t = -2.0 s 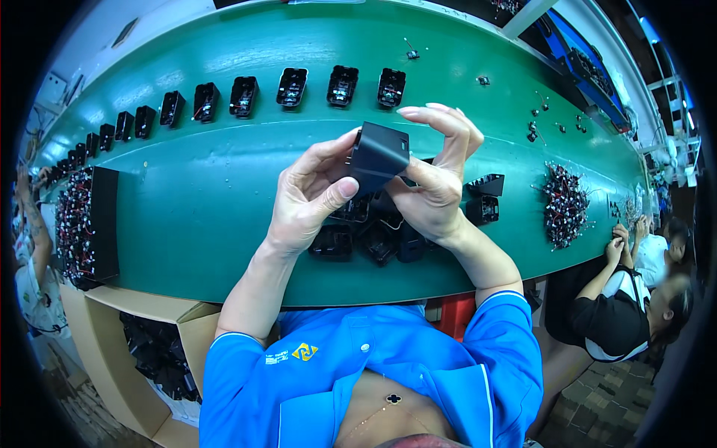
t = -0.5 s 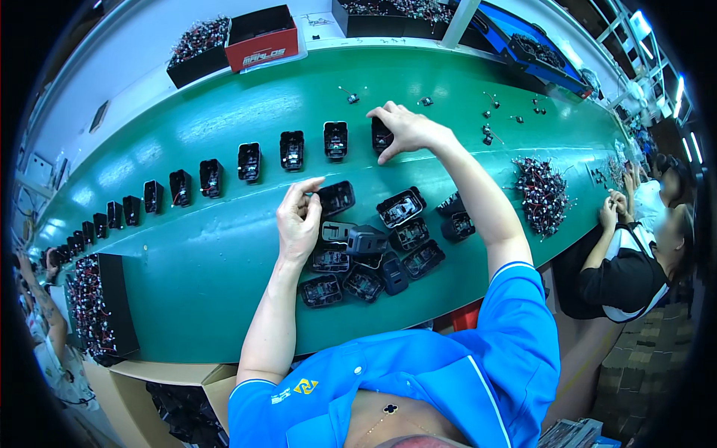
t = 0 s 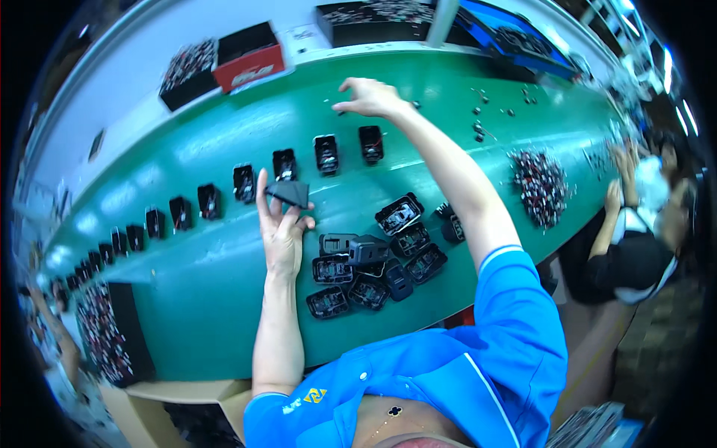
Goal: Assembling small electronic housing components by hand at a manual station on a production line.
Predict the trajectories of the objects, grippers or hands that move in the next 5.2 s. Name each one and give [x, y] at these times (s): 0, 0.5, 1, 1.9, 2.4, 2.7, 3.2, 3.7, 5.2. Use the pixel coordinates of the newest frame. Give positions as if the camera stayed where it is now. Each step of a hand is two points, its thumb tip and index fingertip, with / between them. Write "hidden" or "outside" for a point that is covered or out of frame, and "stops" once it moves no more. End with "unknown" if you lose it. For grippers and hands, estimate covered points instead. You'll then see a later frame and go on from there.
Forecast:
black plastic housing: [289, 195] [269, 208] [235, 218] [251, 208] [312, 197] [321, 207] [327, 217] [323, 224] [378, 141]
small black wired component: [341, 111] [400, 126] [454, 144] [439, 142] [398, 141] [326, 214] hidden hidden hidden
left hand: [298, 210]/[266, 174] [267, 209]/[254, 187] [227, 215]/[211, 201] [233, 216]/[238, 188] [276, 206]/[285, 179] [279, 219]/[301, 192] [275, 223]/[305, 207] [282, 231]/[290, 204] [358, 268]/[353, 227]
right hand: [335, 111]/[346, 93] [335, 102]/[334, 100] [454, 146]/[455, 144] [441, 146]/[444, 145] [407, 157]/[413, 158] [334, 231]/[341, 235] [329, 231]/[338, 234] [323, 238]/[332, 241] [381, 162]/[381, 144]

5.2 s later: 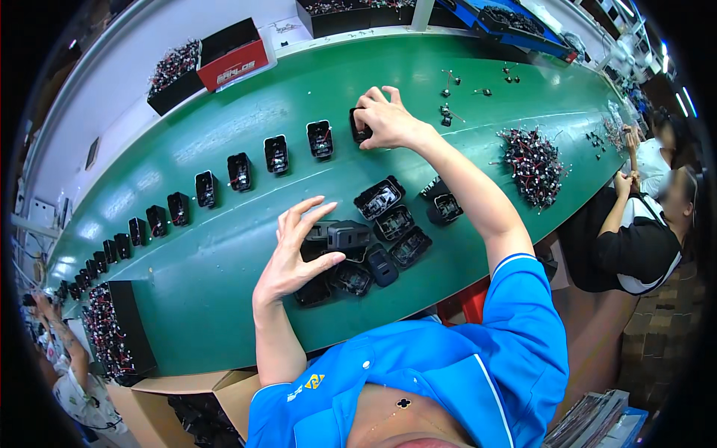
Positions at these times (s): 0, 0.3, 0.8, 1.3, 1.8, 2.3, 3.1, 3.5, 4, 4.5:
black plastic housing: [348, 236] [346, 234] [261, 201] [276, 208] [314, 216] [309, 206] [304, 209] [302, 210] [323, 189] [382, 120]
small black wired component: hidden hidden [370, 94] [353, 86] hidden hidden hidden hidden hidden hidden
left hand: [343, 255]/[336, 213] [349, 255]/[342, 221] [238, 207]/[259, 190] [259, 200]/[281, 177] [286, 211]/[290, 179] [280, 220]/[287, 187] [271, 230]/[282, 205] [265, 226]/[270, 203] [289, 225]/[284, 203] [335, 240]/[331, 212]
right hand: [367, 146]/[367, 128] [362, 139]/[364, 122] [372, 93]/[375, 94] [360, 87]/[361, 86] [325, 227]/[328, 225] [319, 222]/[324, 224] [315, 215]/[323, 221] [322, 216]/[327, 220] [332, 216]/[328, 198] [390, 139]/[389, 127]

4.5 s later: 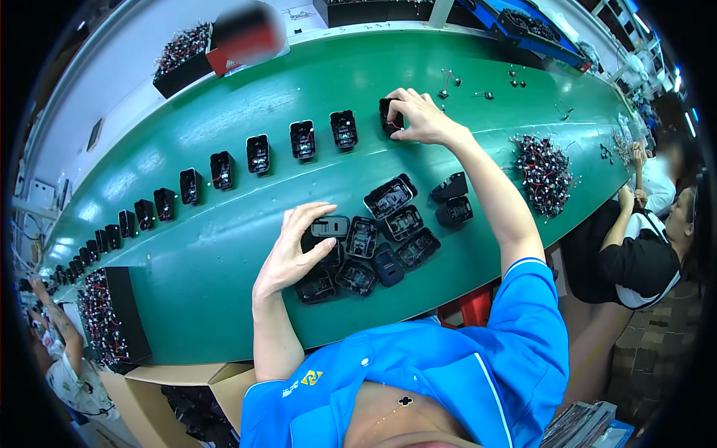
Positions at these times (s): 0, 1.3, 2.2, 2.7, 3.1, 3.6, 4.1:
black plastic housing: [391, 116] [365, 123] stops
black plastic housing: [329, 226] [276, 190] [267, 207] [271, 210] [274, 213] [274, 210] [267, 206]
small black wired component: hidden [438, 119] [418, 108] [445, 107] [594, 146] [564, 178] [569, 174]
left hand: [335, 241]/[332, 211] [258, 195]/[269, 178] [258, 202]/[253, 176] [257, 209]/[250, 192] [263, 209]/[255, 192] [268, 207]/[255, 181] [257, 207]/[254, 191]
right hand: [398, 137]/[398, 124] [430, 133]/[436, 125] [399, 115]/[403, 101] [423, 110]/[425, 99] [581, 140]/[591, 134] [554, 168]/[559, 165] [559, 163]/[564, 162]

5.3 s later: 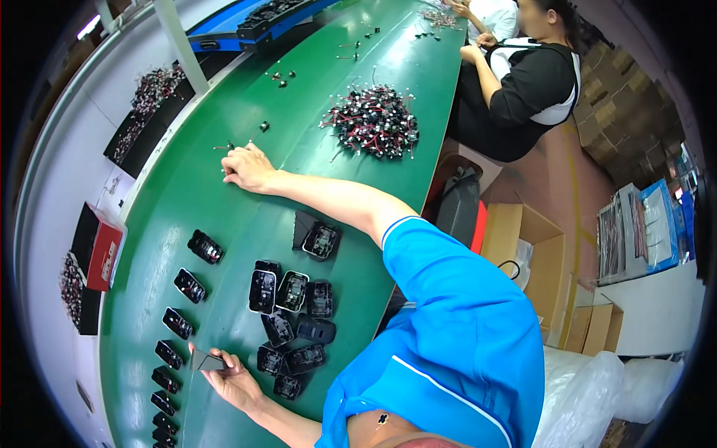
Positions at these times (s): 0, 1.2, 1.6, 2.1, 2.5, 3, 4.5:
black plastic housing: [212, 363] [211, 306] [229, 292] [200, 256] [223, 208] [216, 228] [216, 228]
black plastic housing: [263, 290] [263, 290] [263, 290] [263, 290] [263, 290] [256, 282] [212, 312]
small black wired component: [225, 174] [217, 321] hidden hidden hidden hidden hidden
small black wired component: [264, 127] [264, 127] [264, 127] [264, 127] [264, 127] hidden [230, 319]
left hand: [207, 365]/[193, 346] [202, 333]/[179, 304] [244, 326]/[196, 307] [207, 300]/[197, 286] [259, 280]/[244, 273] [248, 282]/[247, 276] [209, 335]/[189, 310]
right hand: [226, 182]/[230, 176] [233, 315]/[227, 318] [232, 298]/[227, 300] [220, 273]/[208, 261] [240, 221]/[231, 210] [229, 166]/[231, 150] [236, 318]/[237, 319]

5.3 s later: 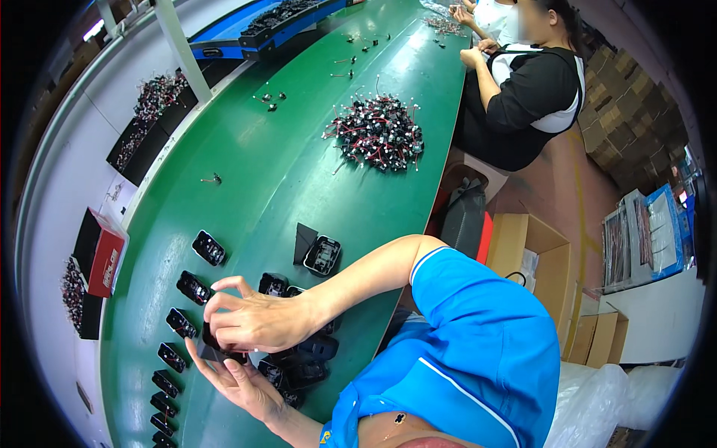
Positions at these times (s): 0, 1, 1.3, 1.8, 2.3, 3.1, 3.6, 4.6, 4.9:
black plastic housing: [222, 345] [214, 349] [196, 272] [224, 222] [219, 233] stops
black plastic housing: [268, 377] [268, 377] [268, 377] [258, 358] [221, 361] [219, 368] [221, 348] [225, 334] [212, 250]
small black wired component: [216, 179] [216, 179] [216, 179] [216, 179] [222, 169] [272, 163] [225, 311] hidden hidden
left hand: [224, 360]/[194, 341] [245, 359]/[218, 338] [250, 357]/[219, 340] [266, 355]/[251, 346] [214, 365]/[208, 344] [218, 367]/[204, 342] [214, 363]/[193, 338] [248, 355]/[222, 339] [253, 367]/[221, 355]
right hand: [234, 346]/[235, 346] [253, 336]/[242, 336] [234, 277]/[219, 267] [247, 225]/[232, 211] [221, 179]/[225, 170] [272, 165]/[276, 158] [233, 307]/[230, 313] [259, 342]/[243, 342] [235, 267]/[224, 256]

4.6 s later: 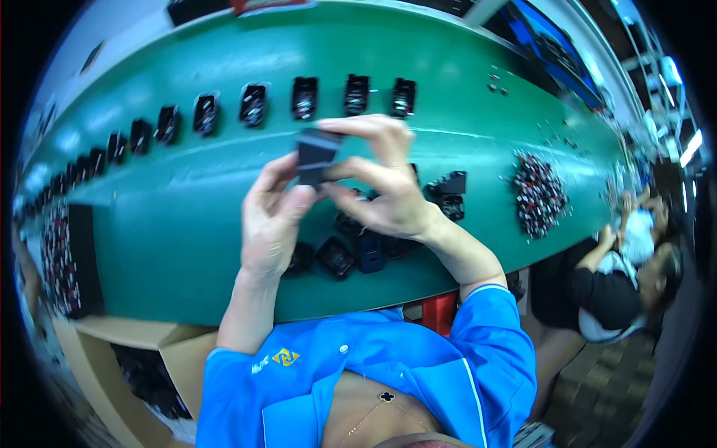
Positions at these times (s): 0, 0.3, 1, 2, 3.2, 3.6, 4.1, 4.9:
black plastic housing: [317, 157] [389, 96] [433, 101] stops
black plastic housing: [299, 259] [299, 259] [277, 161] [324, 164] [307, 159] [370, 155] [362, 149] [447, 107]
black plastic housing: [351, 213] [351, 213] [351, 213] [351, 213] [351, 213] [351, 213] [351, 213] [347, 192]
small black wired component: [492, 87] [492, 87] [486, 79] [347, 163] hidden hidden hidden hidden
left hand: [312, 197]/[300, 155] [302, 210]/[281, 163] [286, 164]/[278, 145] [306, 158]/[318, 127] [311, 178]/[310, 148] [361, 192]/[346, 141] [358, 190]/[344, 146] [340, 196]/[346, 176]
right hand: [331, 199]/[326, 183] [381, 129]/[389, 112] [466, 75]/[471, 77] [356, 171]/[353, 168] [337, 168]/[339, 174] [366, 175]/[366, 167] [362, 179]/[358, 164] [450, 121]/[458, 109]

